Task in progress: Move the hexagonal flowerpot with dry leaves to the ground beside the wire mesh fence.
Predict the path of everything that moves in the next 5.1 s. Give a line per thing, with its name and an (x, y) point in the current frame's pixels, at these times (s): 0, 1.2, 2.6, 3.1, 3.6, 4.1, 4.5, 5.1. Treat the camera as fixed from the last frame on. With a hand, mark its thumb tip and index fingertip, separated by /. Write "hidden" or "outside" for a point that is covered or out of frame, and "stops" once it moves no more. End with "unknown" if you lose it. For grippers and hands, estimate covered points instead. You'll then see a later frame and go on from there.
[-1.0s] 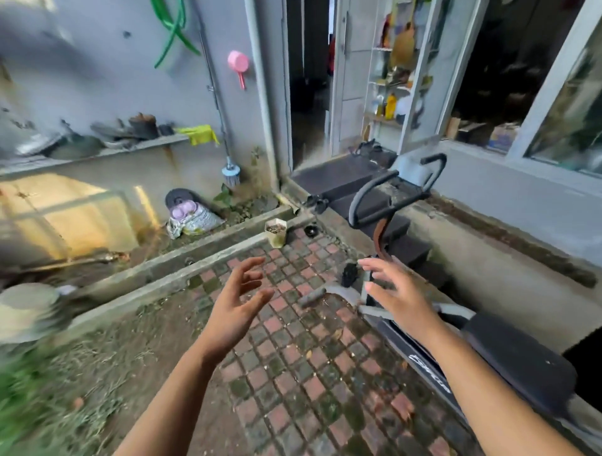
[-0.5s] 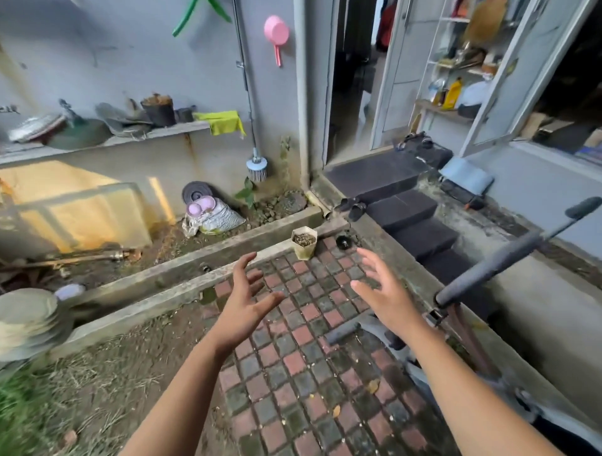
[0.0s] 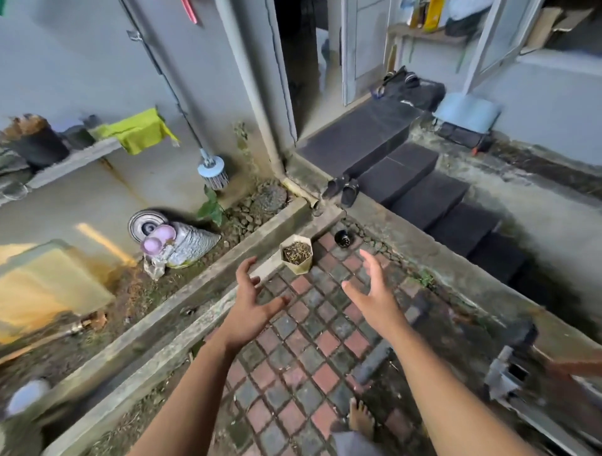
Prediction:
beige hexagonal flowerpot with dry leaves: (297, 255) (297, 255) (301, 261) (304, 253) (278, 191) (220, 81) outside hidden
left hand: (287, 298)/(261, 257) (293, 269)/(278, 255) (304, 283)/(294, 268) (308, 270)/(292, 254) (284, 208)/(260, 186) (194, 96)/(199, 65) (70, 29)/outside unknown
right hand: (343, 283)/(358, 252) (304, 265)/(311, 254) (303, 278)/(316, 256) (306, 260)/(317, 245) (286, 194)/(301, 178) (219, 85)/(273, 59) outside unknown

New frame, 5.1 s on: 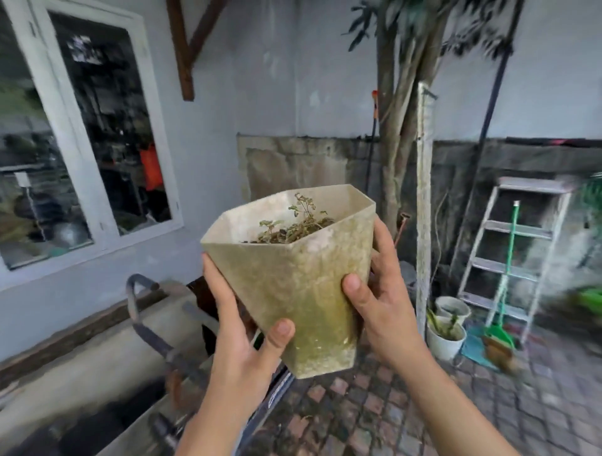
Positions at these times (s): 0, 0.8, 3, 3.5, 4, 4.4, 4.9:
beige hexagonal flowerpot with dry leaves: (296, 273) (467, 203) hidden hidden (459, 351) (448, 357) (448, 362)
left hand: (296, 330)/(199, 253) (458, 222)/(428, 189) unknown
right hand: (342, 271)/(365, 206) (491, 222)/(521, 195) unknown

